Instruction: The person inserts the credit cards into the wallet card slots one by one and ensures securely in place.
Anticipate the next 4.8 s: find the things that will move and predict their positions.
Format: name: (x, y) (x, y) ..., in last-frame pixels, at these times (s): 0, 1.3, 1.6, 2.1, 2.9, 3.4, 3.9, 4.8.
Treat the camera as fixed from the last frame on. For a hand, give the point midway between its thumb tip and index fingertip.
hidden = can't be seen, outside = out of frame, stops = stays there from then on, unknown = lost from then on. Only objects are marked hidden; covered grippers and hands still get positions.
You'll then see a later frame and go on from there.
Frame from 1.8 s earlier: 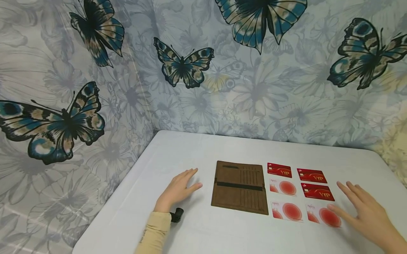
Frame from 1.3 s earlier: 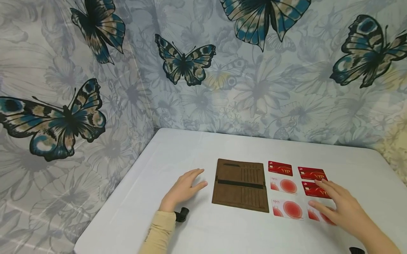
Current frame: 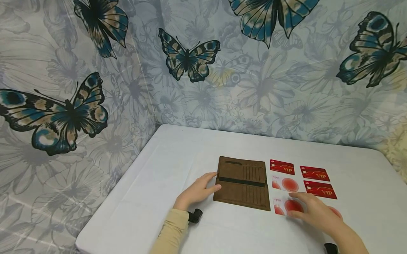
white card with red circle: (288, 207) (288, 207) (288, 207) (288, 207) (289, 206) (292, 208) (296, 207) (269, 196)
left hand: (224, 180) (227, 187) (227, 188) unknown
right hand: (294, 208) (297, 211) (297, 210) (298, 213) (298, 210) (303, 208) (308, 209) (278, 192)

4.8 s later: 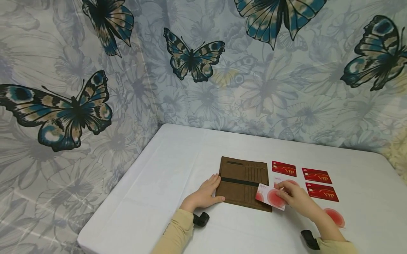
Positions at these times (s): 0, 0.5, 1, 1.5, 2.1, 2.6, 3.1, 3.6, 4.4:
white card with red circle: (271, 197) (261, 195) (258, 197) (256, 196) (250, 195) (248, 194) stops
right hand: (280, 193) (270, 192) (266, 195) (263, 193) (259, 191) (256, 190) (258, 190) (265, 200) (261, 203)

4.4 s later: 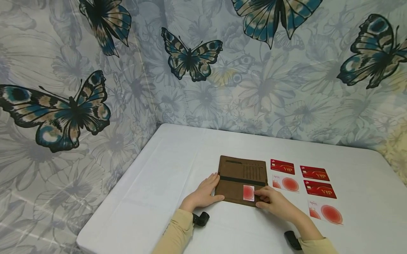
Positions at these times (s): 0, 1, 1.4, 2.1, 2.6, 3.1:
right hand: (260, 201) (253, 199) (252, 200) (253, 199) (268, 195) (302, 197)

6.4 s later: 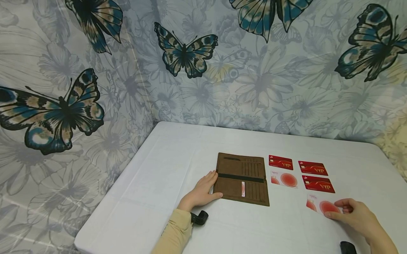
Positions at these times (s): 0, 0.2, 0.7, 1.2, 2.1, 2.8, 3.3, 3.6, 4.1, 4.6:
white card with red circle: (324, 207) (324, 207) (327, 204) (323, 205) (283, 187) (263, 184) (260, 187) (259, 190) stops
right hand: (337, 210) (337, 211) (340, 206) (339, 199) (299, 184) (277, 180) (273, 184) (272, 187) (271, 190) (268, 188)

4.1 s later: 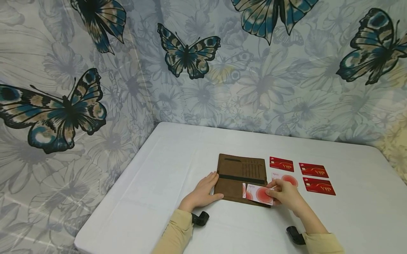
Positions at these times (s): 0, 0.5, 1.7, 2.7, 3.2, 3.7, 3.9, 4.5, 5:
white card with red circle: (260, 194) (259, 192) (251, 192) stops
right hand: (272, 192) (269, 189) (262, 188) (259, 187) (263, 194) (263, 197) (262, 196) (259, 197) (257, 200)

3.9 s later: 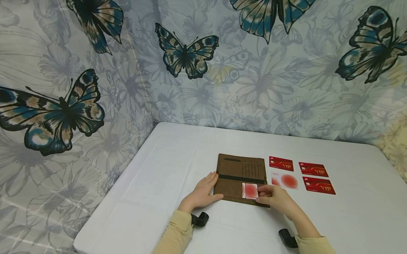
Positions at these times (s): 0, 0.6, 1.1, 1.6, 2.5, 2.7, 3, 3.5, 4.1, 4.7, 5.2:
right hand: (262, 196) (258, 197) (256, 200) (255, 200) (254, 201) (254, 201) (254, 202) (254, 203) (255, 203) (276, 187) (292, 177)

